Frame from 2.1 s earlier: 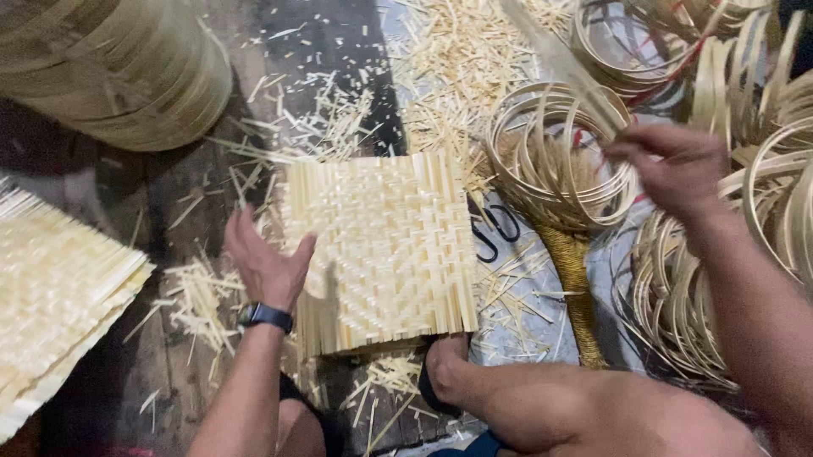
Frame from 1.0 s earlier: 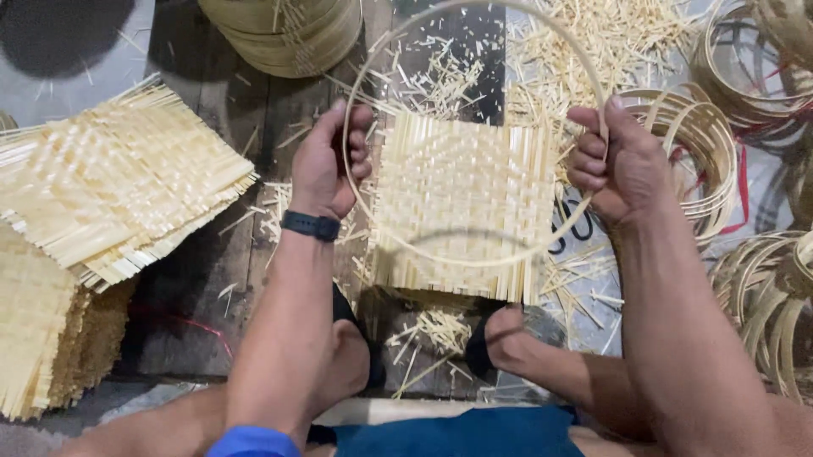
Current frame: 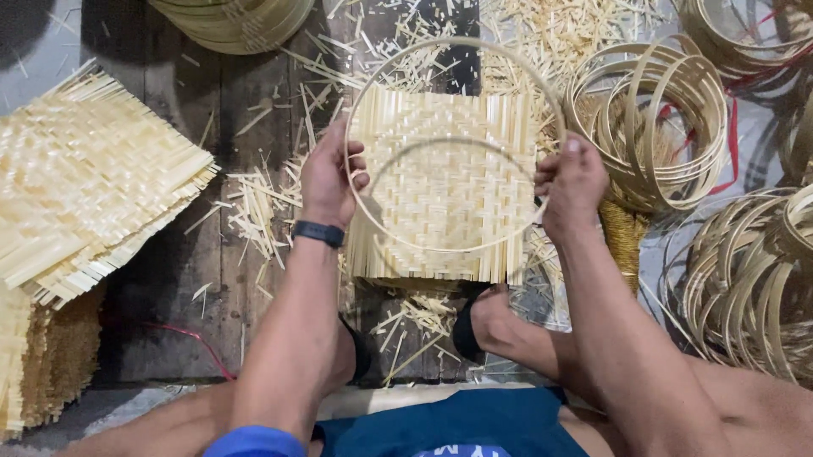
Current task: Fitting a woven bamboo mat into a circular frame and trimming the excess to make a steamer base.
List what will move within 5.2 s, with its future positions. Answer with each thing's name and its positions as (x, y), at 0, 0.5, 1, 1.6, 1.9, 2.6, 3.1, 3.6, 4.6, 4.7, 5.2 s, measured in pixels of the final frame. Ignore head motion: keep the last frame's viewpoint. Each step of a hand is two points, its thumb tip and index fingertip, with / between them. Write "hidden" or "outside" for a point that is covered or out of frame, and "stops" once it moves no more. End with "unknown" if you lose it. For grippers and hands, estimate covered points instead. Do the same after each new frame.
thin bamboo hoop: (455, 145) (438, 172) (428, 59) (487, 254) (508, 275) (447, 125) (433, 176) (431, 193) (434, 195) (431, 198) (451, 182)
woven bamboo mat: (441, 185) (441, 185) (441, 185) (441, 185) (441, 185) (441, 185) (441, 185) (441, 185) (441, 185) (441, 185) (463, 149)
left hand: (334, 124)/(350, 120) (357, 180)/(350, 164) (388, 153)/(413, 136) (374, 88)/(401, 188) (382, 109)/(400, 185) (305, 93)/(318, 126) (333, 176)/(342, 198) (353, 203)/(343, 195) (356, 201)/(348, 200) (356, 205)/(349, 202) (443, 101)/(440, 107)
right hand: (578, 139)/(566, 131) (520, 174)/(529, 169) (515, 137)/(513, 143) (399, 184)/(420, 164) (401, 176)/(429, 173) (602, 108)/(568, 134) (522, 178)/(526, 162) (512, 192)/(517, 184) (512, 195)/(516, 193) (514, 197)/(518, 194) (404, 265)/(401, 224)

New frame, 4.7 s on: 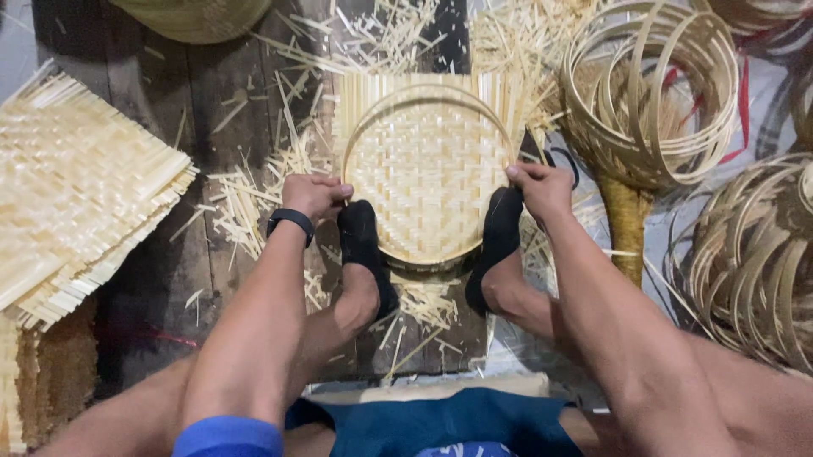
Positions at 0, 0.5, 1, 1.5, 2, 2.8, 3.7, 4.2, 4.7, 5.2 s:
thin bamboo hoop: (427, 176) (445, 159) (444, 171) (436, 181) (426, 194) (416, 197) (419, 187) (414, 197) (413, 186) (411, 189)
woven bamboo mat: (426, 170) (448, 149) (446, 165) (437, 176) (426, 192) (416, 196) (420, 183) (416, 193) (417, 183) (412, 185)
large black scissors: (554, 157) (554, 157) (554, 157) (554, 157) (554, 157) (554, 157) (554, 157) (554, 157) (532, 175) (560, 90)
left hand: (349, 189)/(342, 186) (432, 72)/(430, 79) (431, 77)/(425, 90) (428, 86)/(423, 100) (364, 128)/(361, 122) (315, 168)/(337, 177) (403, 203)/(361, 174) (390, 204)/(376, 154) (471, 195)/(425, 144) (461, 211)/(433, 149)
right hand: (513, 170)/(517, 166) (402, 247)/(396, 206) (459, 82)/(457, 85) (492, 103)/(488, 136) (503, 117)/(509, 111) (505, 173)/(481, 173) (428, 167)/(424, 120) (459, 172)/(467, 141) (547, 221)/(550, 210) (562, 125)/(583, 135)

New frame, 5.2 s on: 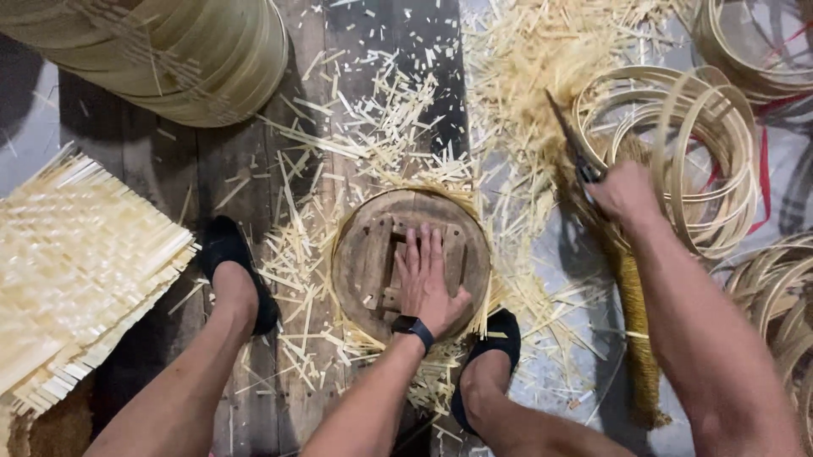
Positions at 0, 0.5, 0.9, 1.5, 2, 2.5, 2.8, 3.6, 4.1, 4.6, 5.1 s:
round wooden mold: (412, 267) (407, 266) (411, 269) (413, 273) (404, 273) (404, 268) (410, 270) (399, 274) (402, 270) (401, 269) (399, 278)
large black scissors: (581, 155) (498, 244) (499, 227) (507, 224) (500, 224) (493, 218) (483, 217) (507, 228) (502, 223) (500, 222) (504, 230)
left hand: (465, 290)/(435, 227) (460, 288)/(435, 224) (461, 292)/(438, 226) (438, 311)/(452, 247) (400, 305)/(456, 283) (451, 309)/(420, 256) (452, 322)/(435, 264) (439, 300)/(407, 240) (441, 309)/(425, 240) (426, 322)/(435, 253) (445, 299)/(401, 247)
right hand: (582, 192)/(606, 202) (514, 287)/(543, 277) (515, 249)/(546, 239) (536, 243)/(552, 241) (528, 237)/(547, 238) (521, 233)/(539, 234) (500, 244)/(529, 228) (529, 242)/(549, 239) (530, 238)/(545, 234) (527, 235)/(540, 233) (528, 244)/(548, 234)

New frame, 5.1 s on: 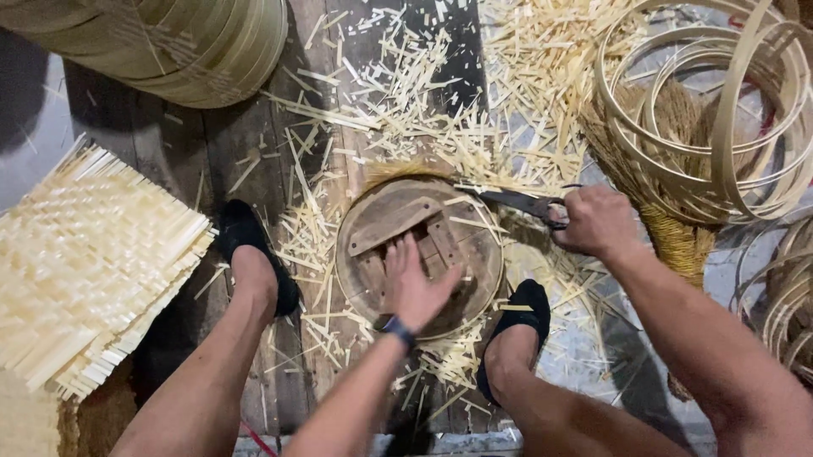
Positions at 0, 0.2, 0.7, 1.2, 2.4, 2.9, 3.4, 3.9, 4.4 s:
large black scissors: (528, 204) (488, 191) (487, 186) (488, 189) (489, 197) (522, 186) (568, 181) stops
left hand: (465, 278)/(419, 225) (477, 256)/(421, 224) (474, 285)/(438, 233) (455, 305)/(447, 247) (406, 304)/(440, 282) (414, 310)/(430, 277) (467, 183)/(461, 178) (469, 195)/(454, 185) (365, 203)/(358, 204)
right hand: (555, 219)/(577, 207) (519, 214)/(543, 192) (514, 208)/(545, 191) (526, 218)/(548, 199) (537, 207)/(543, 206) (568, 201)/(580, 202) (537, 240)/(544, 236) (493, 257)/(498, 261) (526, 242)/(545, 223)

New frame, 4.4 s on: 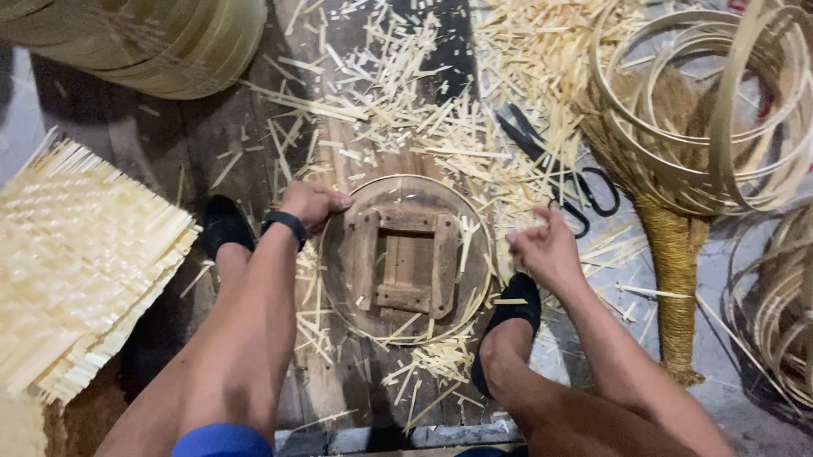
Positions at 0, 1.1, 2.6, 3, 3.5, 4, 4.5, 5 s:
thin bamboo hoop: (406, 259) (410, 204) (395, 218) (408, 219) outside outside outside hidden
woven bamboo mat: hidden hidden (395, 220) (409, 222) outside outside outside hidden
round wooden mold: (406, 260) (407, 204) (447, 239) (430, 234) (407, 228) stops
woven bamboo mat: (71, 260) (71, 260) (71, 260) (71, 260) (71, 260) (71, 260) (71, 260) (30, 254)
left hand: (350, 200)/(343, 201) (377, 280)/(369, 285) (301, 150)/(304, 162) (502, 279)/(493, 242) (243, 84)/(269, 76) outside outside (165, 273)/(114, 253)
right hand: (512, 234)/(531, 214) (482, 243)/(487, 248) (530, 256)/(494, 256) (510, 278)/(498, 282) (514, 276)/(511, 289) (518, 277)/(509, 280) (517, 277)/(515, 276) (513, 272)/(509, 275)

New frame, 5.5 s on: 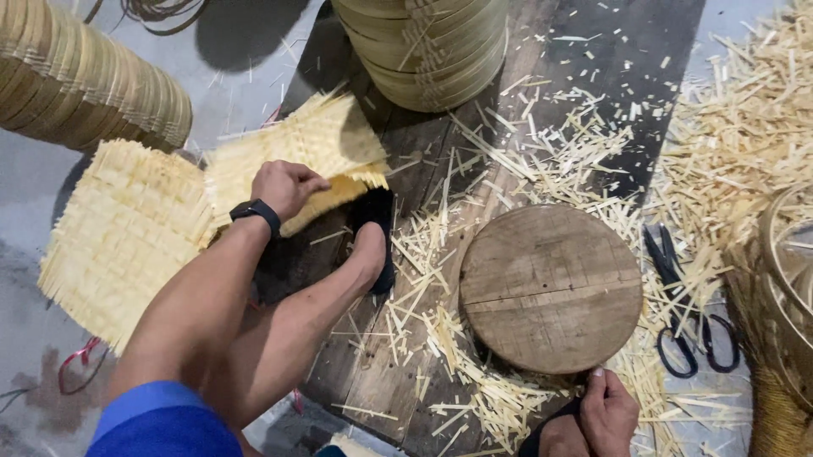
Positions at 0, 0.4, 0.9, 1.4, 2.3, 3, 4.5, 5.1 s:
woven bamboo mat: (295, 159) (390, 192) (568, 293) (567, 283) (593, 300) (543, 283) (598, 317) (598, 317)
woven bamboo mat: (300, 175) (367, 204) (349, 244) (264, 175) (289, 199) stops
thin bamboo hoop: hidden hidden outside outside outside outside (795, 198) (651, 259)
left hand: (324, 183)/(315, 184) (445, 264)/(451, 261) (481, 298)/(450, 226) (399, 273)/(390, 229) (553, 343)/(552, 351) (476, 271)/(465, 263) (591, 270)/(605, 289) (522, 185)/(535, 208)
right hand: (597, 371)/(591, 374) (639, 360)/(611, 361) (631, 341)/(632, 332) (635, 330)/(644, 325) (548, 330)/(563, 291) outside outside outside/(810, 294)

